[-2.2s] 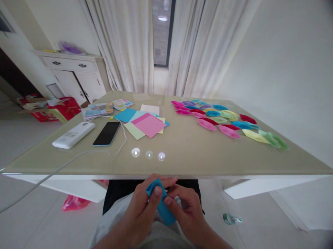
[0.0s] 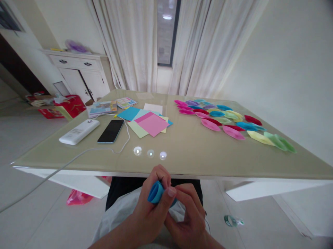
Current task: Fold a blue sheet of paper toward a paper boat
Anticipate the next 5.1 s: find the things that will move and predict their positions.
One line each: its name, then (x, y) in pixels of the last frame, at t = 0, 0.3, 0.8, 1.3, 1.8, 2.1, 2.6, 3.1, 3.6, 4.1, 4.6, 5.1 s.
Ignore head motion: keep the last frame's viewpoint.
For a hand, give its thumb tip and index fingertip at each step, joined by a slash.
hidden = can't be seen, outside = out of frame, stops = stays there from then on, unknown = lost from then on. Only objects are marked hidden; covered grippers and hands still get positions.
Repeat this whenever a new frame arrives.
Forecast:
blue square paper sheet: (158, 193) (157, 192) (161, 189) (161, 190) (161, 190) (161, 190) (162, 188) (163, 188) (163, 188) (165, 189) (166, 194) (166, 200)
left hand: (171, 184)/(166, 191) (169, 185)/(166, 193) (166, 193)/(167, 182) (162, 190)/(167, 184) (161, 191)/(167, 184) (161, 189)/(166, 182) (160, 188)/(166, 179) (160, 184)/(165, 177) (159, 183)/(165, 179) (155, 179)/(161, 176) (163, 184)/(168, 180) (168, 188)/(172, 183)
right hand: (167, 206)/(169, 192) (166, 204)/(168, 190) (169, 200)/(170, 187) (169, 199)/(169, 186) (169, 198)/(170, 186) (170, 198)/(171, 187) (170, 198)/(171, 187) (169, 197)/(170, 188) (170, 196)/(171, 187) (171, 189)/(169, 194) (169, 190)/(168, 200) (166, 194)/(166, 201)

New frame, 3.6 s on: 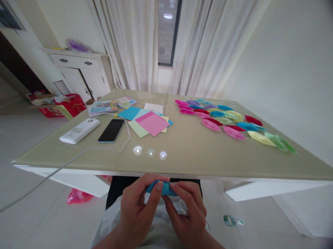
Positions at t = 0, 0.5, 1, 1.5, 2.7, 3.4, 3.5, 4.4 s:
blue square paper sheet: (163, 187) (166, 189) (166, 194) (167, 200) (166, 165) (167, 190) (167, 191) (164, 190)
left hand: (159, 183)/(166, 179) (156, 179)/(161, 176) (163, 183)/(169, 180) (168, 187)/(172, 183) (160, 168)/(144, 145) (161, 196)/(173, 181) (160, 197)/(172, 182) (156, 199)/(172, 182)
right hand: (170, 196)/(171, 186) (171, 189)/(169, 193) (169, 190)/(169, 200) (167, 193)/(167, 201) (171, 174)/(170, 165) (176, 186)/(169, 184) (176, 187)/(169, 185) (162, 198)/(166, 180)

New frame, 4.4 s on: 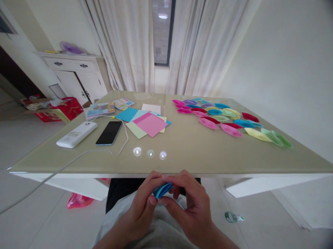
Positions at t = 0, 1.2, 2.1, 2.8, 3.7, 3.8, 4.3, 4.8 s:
blue square paper sheet: (162, 190) (163, 182) (161, 182) (163, 178) (163, 167) (163, 163) (164, 158) (163, 155)
left hand: (155, 200)/(171, 182) (167, 194)/(166, 176) (156, 185)/(154, 171) (161, 176)/(157, 167) (151, 164)/(151, 155) (151, 160)/(146, 145) (155, 166)/(164, 163) (160, 173)/(168, 173)
right hand: (161, 198)/(164, 181) (170, 178)/(171, 179) (165, 179)/(166, 171) (174, 172)/(172, 168) (178, 162)/(184, 151) (178, 158)/(184, 148) (181, 162)/(178, 152) (176, 172)/(173, 174)

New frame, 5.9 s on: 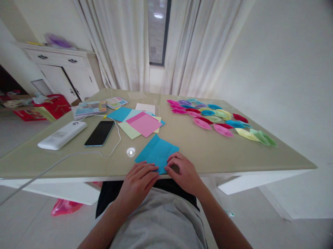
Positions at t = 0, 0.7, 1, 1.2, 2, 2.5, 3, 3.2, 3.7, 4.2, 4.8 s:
blue square paper sheet: (157, 154) (157, 153) (157, 153) (157, 153) (157, 153) (157, 154) (157, 154) (157, 154) (157, 154) (157, 154) (156, 165)
left hand: (158, 176)/(159, 175) (157, 175)/(161, 173) (156, 175)/(161, 174) (157, 175)/(161, 173) (157, 175)/(161, 174) (157, 175)/(161, 174) (157, 175)/(161, 173) (157, 175)/(161, 174) (157, 175)/(161, 173) (157, 175)/(161, 174) (153, 196)/(160, 188)
right hand: (166, 167)/(167, 169) (166, 167)/(167, 168) (165, 165)/(167, 166) (164, 167)/(166, 166) (165, 166)/(165, 167) (166, 166)/(165, 166) (166, 166)/(165, 166) (166, 166)/(165, 166) (166, 166)/(165, 167) (166, 168)/(165, 168) (163, 179)/(161, 194)

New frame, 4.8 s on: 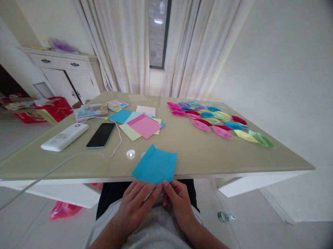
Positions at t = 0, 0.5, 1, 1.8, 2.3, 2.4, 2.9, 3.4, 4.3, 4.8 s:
blue square paper sheet: (156, 166) (157, 175) (156, 170) (154, 170) (153, 169) (153, 169) (152, 170) (151, 169) stops
left hand: (154, 197)/(161, 189) (151, 194)/(160, 185) (158, 183)/(158, 194) (163, 191)/(163, 198) (164, 192)/(165, 191) (163, 192)/(165, 193) (163, 190)/(162, 188) (163, 190)/(163, 189) (166, 187)/(164, 185) (163, 186)/(162, 191)
right hand: (163, 180)/(162, 195) (167, 187)/(166, 206) (168, 187)/(165, 210) (174, 178)/(174, 195) (174, 176)/(174, 193) (174, 176)/(174, 193) (167, 184)/(172, 196) (169, 182)/(171, 197) (169, 180)/(170, 196) (167, 183)/(170, 200)

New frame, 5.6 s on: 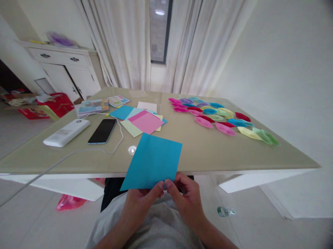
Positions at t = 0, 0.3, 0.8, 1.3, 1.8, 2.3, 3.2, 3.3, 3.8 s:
blue square paper sheet: (155, 161) (155, 160) (153, 162) (152, 165) (152, 166) (149, 169) (153, 167) (153, 167) (151, 168)
left hand: (165, 181)/(161, 188) (165, 182)/(163, 188) (162, 181)/(160, 191) (165, 182)/(164, 190) (166, 180)/(164, 197) (163, 181)/(164, 197) (167, 185)/(170, 185) (166, 184)/(169, 192) (158, 190)/(156, 186)
right hand: (167, 180)/(170, 192) (167, 178)/(169, 189) (166, 179)/(166, 188) (167, 179)/(167, 189) (167, 176)/(167, 185) (165, 178)/(167, 190) (171, 173)/(173, 185) (171, 173)/(173, 184) (171, 168)/(173, 178)

